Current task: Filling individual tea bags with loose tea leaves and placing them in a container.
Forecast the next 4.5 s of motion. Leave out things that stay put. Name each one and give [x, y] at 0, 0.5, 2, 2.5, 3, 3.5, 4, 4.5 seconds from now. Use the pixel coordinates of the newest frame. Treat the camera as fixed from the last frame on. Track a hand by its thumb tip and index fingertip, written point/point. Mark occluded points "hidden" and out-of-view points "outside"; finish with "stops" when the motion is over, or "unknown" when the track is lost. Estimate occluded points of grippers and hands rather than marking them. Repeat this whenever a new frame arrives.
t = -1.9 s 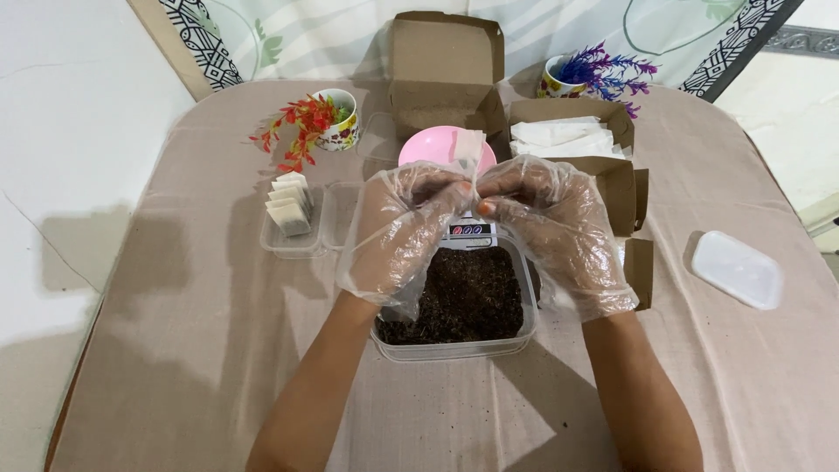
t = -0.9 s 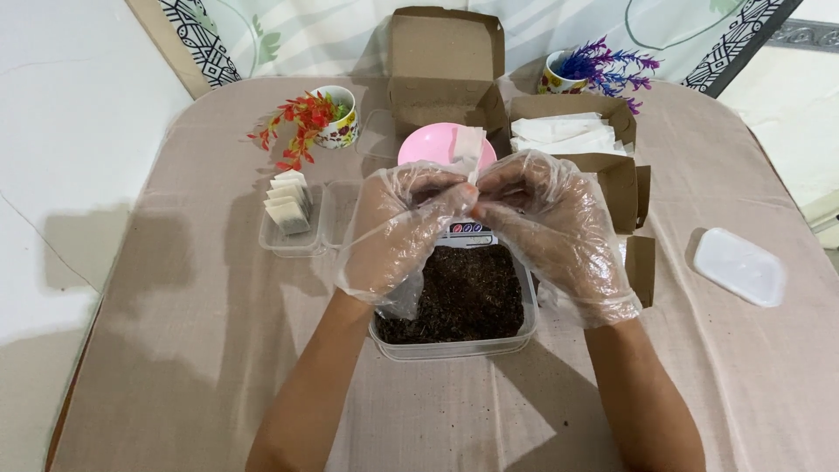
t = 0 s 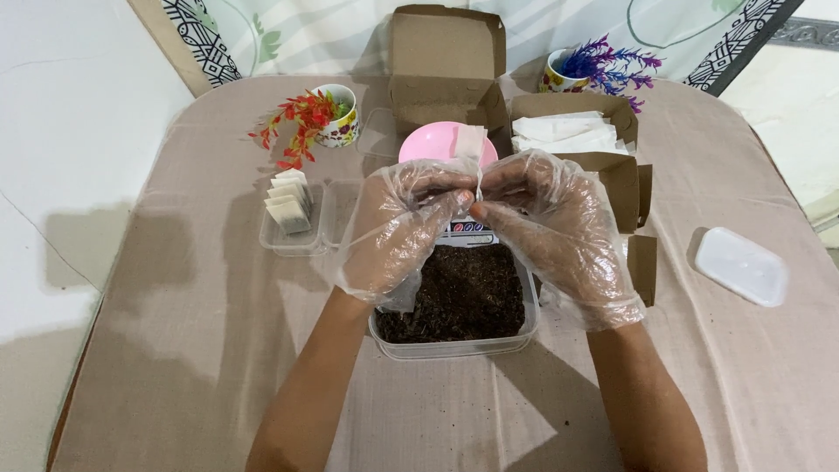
left hand: [467, 201]/[469, 196] [478, 216]/[475, 178] [478, 196]/[470, 176] [483, 198]/[478, 184] [480, 201]/[488, 197] [480, 193]/[486, 192] [479, 206]/[484, 212] [480, 204]/[481, 211]
right hand: [472, 208]/[473, 184] [478, 191]/[481, 176] [474, 194]/[480, 178] [494, 180]/[497, 187] [517, 197]/[499, 199] [478, 198]/[494, 204] [506, 190]/[516, 183] [486, 206]/[492, 202]

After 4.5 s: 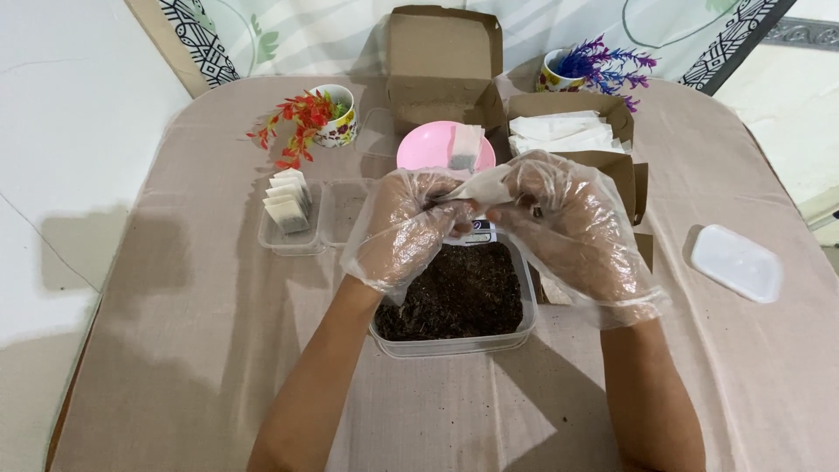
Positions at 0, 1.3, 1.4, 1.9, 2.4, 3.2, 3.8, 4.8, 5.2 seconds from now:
white paper tea bag: [481, 189] [482, 183] [477, 178] [476, 173] [471, 172] [455, 155] [450, 154] [455, 157] [457, 160]
left hand: [479, 203]/[480, 210] [455, 186]/[483, 178] [461, 190]/[480, 172] [461, 177]/[477, 171] [446, 179]/[458, 182] [435, 167]/[437, 162] [431, 162]/[435, 160] [427, 169]/[439, 157] [428, 171]/[437, 162]
right hand: [484, 205]/[491, 200] [489, 201]/[498, 194] [483, 202]/[494, 195] [499, 194]/[495, 166] [549, 191]/[514, 188] [440, 276]/[438, 270] [474, 265]/[474, 259] [456, 291]/[460, 275] [463, 284]/[469, 278]

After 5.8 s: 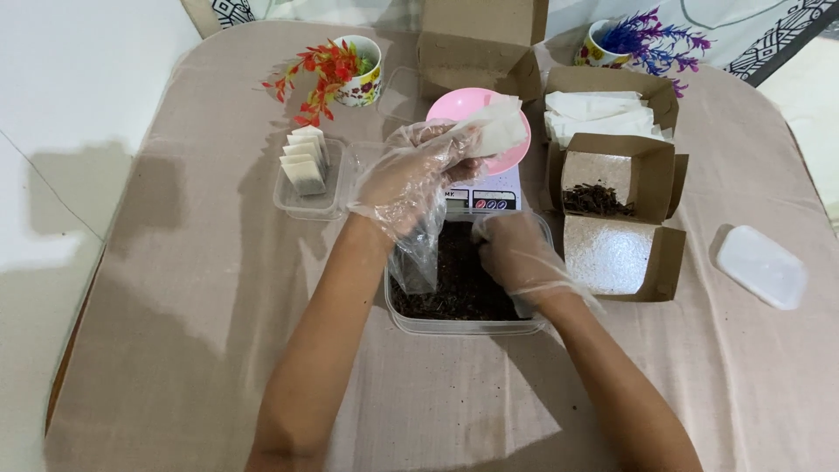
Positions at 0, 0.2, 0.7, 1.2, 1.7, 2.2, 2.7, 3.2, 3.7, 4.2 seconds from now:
white paper tea bag: [497, 128] [497, 130] [496, 129] [499, 132] [497, 136] [490, 211] [498, 226] [496, 231] [500, 229] [491, 217]
left hand: [469, 138]/[472, 128] [471, 138]/[474, 128] [471, 139]/[475, 131] [479, 135]/[482, 131] [477, 142]/[478, 140] [480, 207]/[475, 214] [494, 221]/[488, 223] [486, 234]/[486, 230] [491, 221]/[496, 229] [473, 215]/[475, 216]
right hand: [477, 248]/[482, 245] [472, 259]/[478, 255] [497, 252]/[500, 249] [481, 260]/[482, 260] [497, 249]/[487, 246] [541, 211]/[530, 206] [525, 219]/[515, 216] [546, 219]/[519, 218] [541, 227]/[528, 219] [526, 240]/[515, 241]

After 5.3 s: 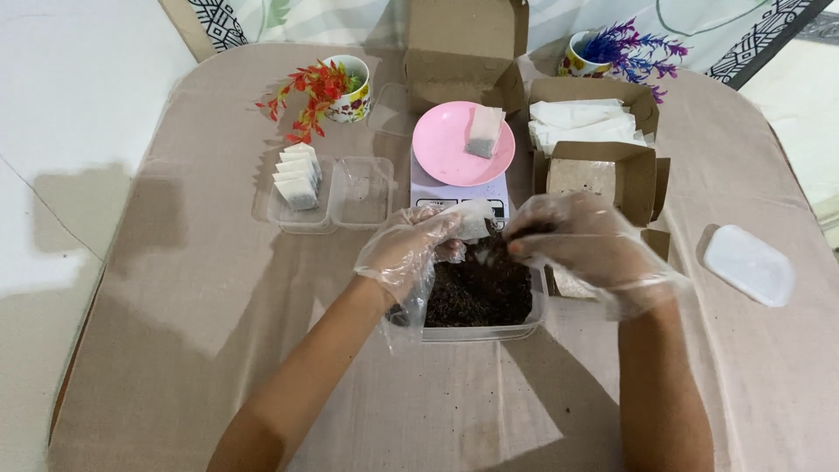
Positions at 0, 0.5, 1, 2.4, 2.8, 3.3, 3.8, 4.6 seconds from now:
white paper tea bag: [471, 219] [481, 233] [485, 237] [496, 230] [493, 225] [492, 220] [473, 219] [477, 217]
left hand: [459, 217]/[458, 223] [477, 230]/[479, 227] [477, 233]/[480, 233] [482, 242]/[495, 233] [478, 258]/[490, 239] [476, 245]/[484, 239] [482, 229]/[474, 227] [472, 232]/[466, 232]
right hand: [512, 249]/[498, 236] [515, 238]/[497, 234] [512, 236]/[498, 229] [531, 235]/[520, 241] [509, 225]/[518, 241] [509, 240]/[504, 246] [499, 236]/[487, 249] [496, 261]/[490, 266]

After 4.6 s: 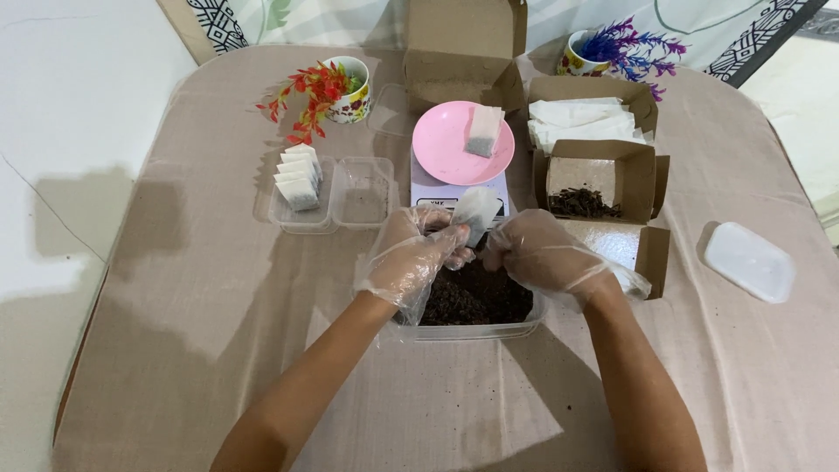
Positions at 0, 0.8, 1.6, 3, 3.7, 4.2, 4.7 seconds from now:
white paper tea bag: [476, 215] [482, 236] [484, 238] [479, 236] [476, 216] [487, 209] [474, 210]
left hand: [471, 230]/[465, 230] [479, 255]/[474, 257] [476, 238]/[481, 234] [465, 237]/[463, 231] [467, 217]/[451, 211] [501, 233]/[474, 214] [473, 215]/[453, 208]
right hand: [496, 258]/[489, 264] [485, 234]/[488, 237] [487, 227]/[486, 232] [497, 222]/[489, 230] [483, 226]/[469, 228] [486, 218]/[480, 210] [496, 219]/[496, 222]

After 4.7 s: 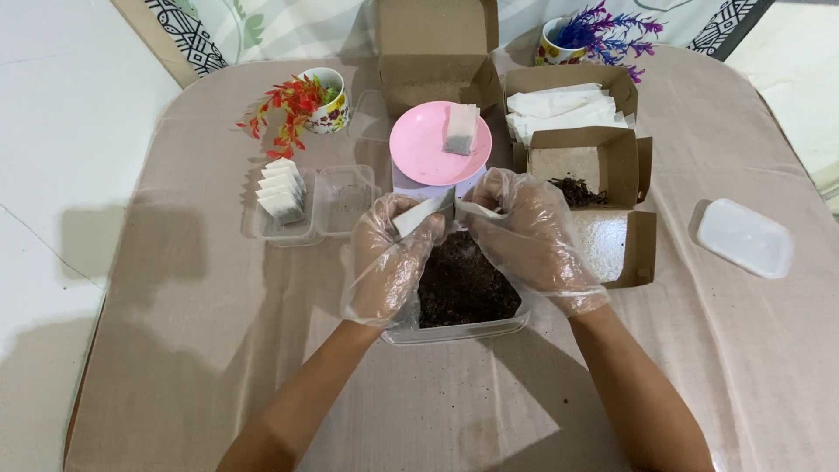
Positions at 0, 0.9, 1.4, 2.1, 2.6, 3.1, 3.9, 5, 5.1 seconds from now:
white paper tea bag: [443, 210] [435, 206] [446, 204] [455, 196] [463, 208] [488, 227] [471, 227] [410, 123] [410, 123]
left hand: [442, 215]/[424, 210] [462, 214]/[439, 218] [432, 227]/[432, 179] [449, 235]/[443, 211] [462, 237]/[465, 219] [425, 208]/[434, 202] [473, 237]/[469, 233] [443, 253]/[446, 248] [445, 252]/[447, 247]
right hand: [466, 217]/[466, 220] [454, 206]/[454, 211] [450, 219]/[449, 198] [447, 229]/[448, 198] [456, 210]/[458, 200] [481, 201]/[489, 205] [464, 225]/[464, 220] [425, 100]/[420, 97] [433, 101]/[430, 92]

